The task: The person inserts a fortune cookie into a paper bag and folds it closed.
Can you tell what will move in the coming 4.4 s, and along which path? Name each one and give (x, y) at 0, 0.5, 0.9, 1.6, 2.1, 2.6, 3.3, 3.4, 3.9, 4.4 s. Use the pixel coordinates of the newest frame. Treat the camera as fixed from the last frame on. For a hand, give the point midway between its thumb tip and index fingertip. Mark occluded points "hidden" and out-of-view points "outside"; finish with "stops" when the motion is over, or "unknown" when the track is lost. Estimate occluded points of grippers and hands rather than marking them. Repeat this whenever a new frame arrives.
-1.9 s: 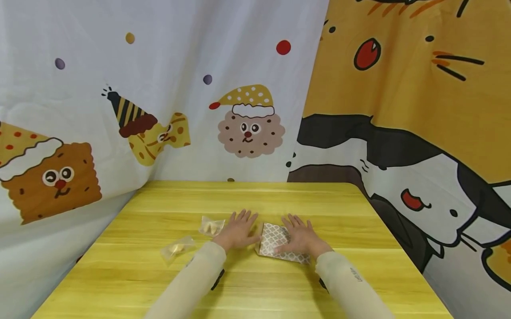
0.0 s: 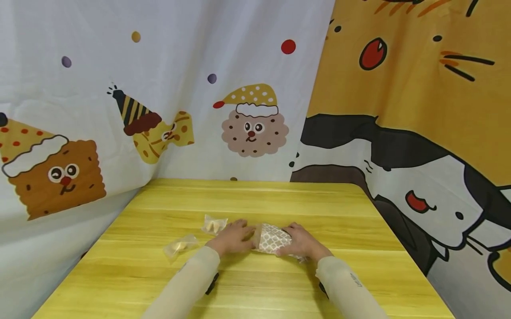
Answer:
wrapped fortune cookie: (215, 226) (215, 226) (215, 226) (223, 227) (229, 220) (246, 232) (254, 239) (254, 239) (256, 238) hidden
left hand: (257, 235) (223, 207) (210, 211) (212, 219) (223, 217) (241, 227) (248, 232) (250, 234) (256, 236) (259, 234)

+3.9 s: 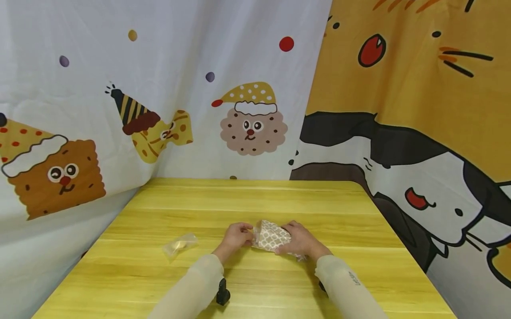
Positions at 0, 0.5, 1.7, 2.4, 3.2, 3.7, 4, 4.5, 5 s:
wrapped fortune cookie: (180, 245) (180, 245) (180, 245) (188, 243) (193, 245) (204, 240) (220, 225) (248, 228) (248, 232)
left hand: (256, 234) (258, 232) (170, 231) (184, 233) (188, 236) (199, 245) (214, 230) (242, 233) (243, 238)

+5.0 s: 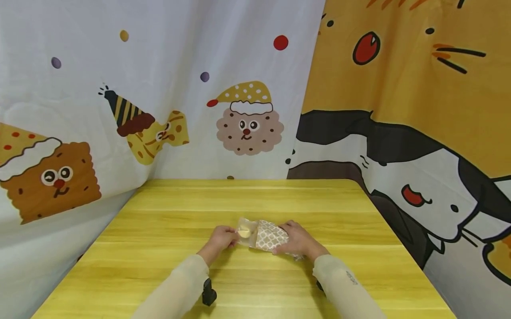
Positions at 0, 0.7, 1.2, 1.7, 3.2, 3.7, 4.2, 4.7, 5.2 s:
patterned paper bag: (277, 238) (276, 239) (276, 241) (277, 241) (276, 241) (275, 237) (274, 226) (261, 212) (259, 218)
left hand: (240, 238) (249, 233) (253, 234) (256, 238) (259, 236) (253, 229) (253, 216) (260, 205) (260, 208)
right hand: (277, 239) (277, 240) (277, 240) (276, 241) (275, 240) (274, 237) (272, 223) (267, 209) (264, 215)

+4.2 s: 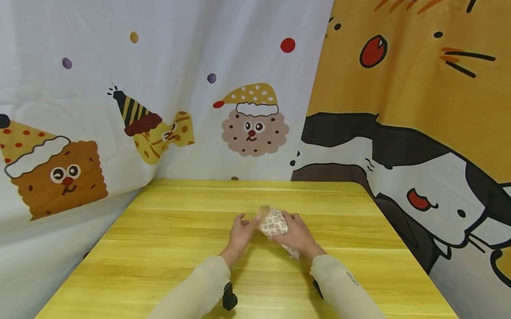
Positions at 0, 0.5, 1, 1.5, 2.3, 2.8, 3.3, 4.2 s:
patterned paper bag: (278, 228) (265, 213) (264, 219) (261, 230) (265, 235) (264, 239) (268, 243) (267, 239)
left hand: (257, 217) (265, 206) (264, 209) (261, 206) (264, 214) (261, 217) (257, 217) (265, 216)
right hand: (277, 225) (272, 210) (268, 216) (276, 216) (269, 214) (270, 215) (273, 215) (266, 215)

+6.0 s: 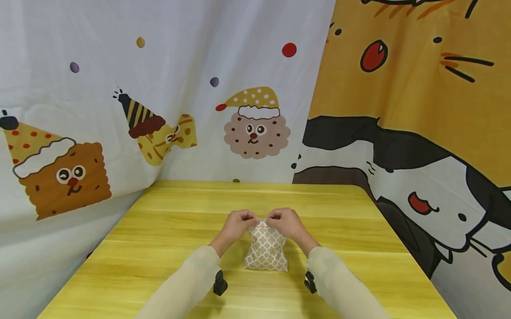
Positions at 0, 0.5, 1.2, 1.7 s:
right hand: (268, 221) (279, 223) (279, 219) unknown

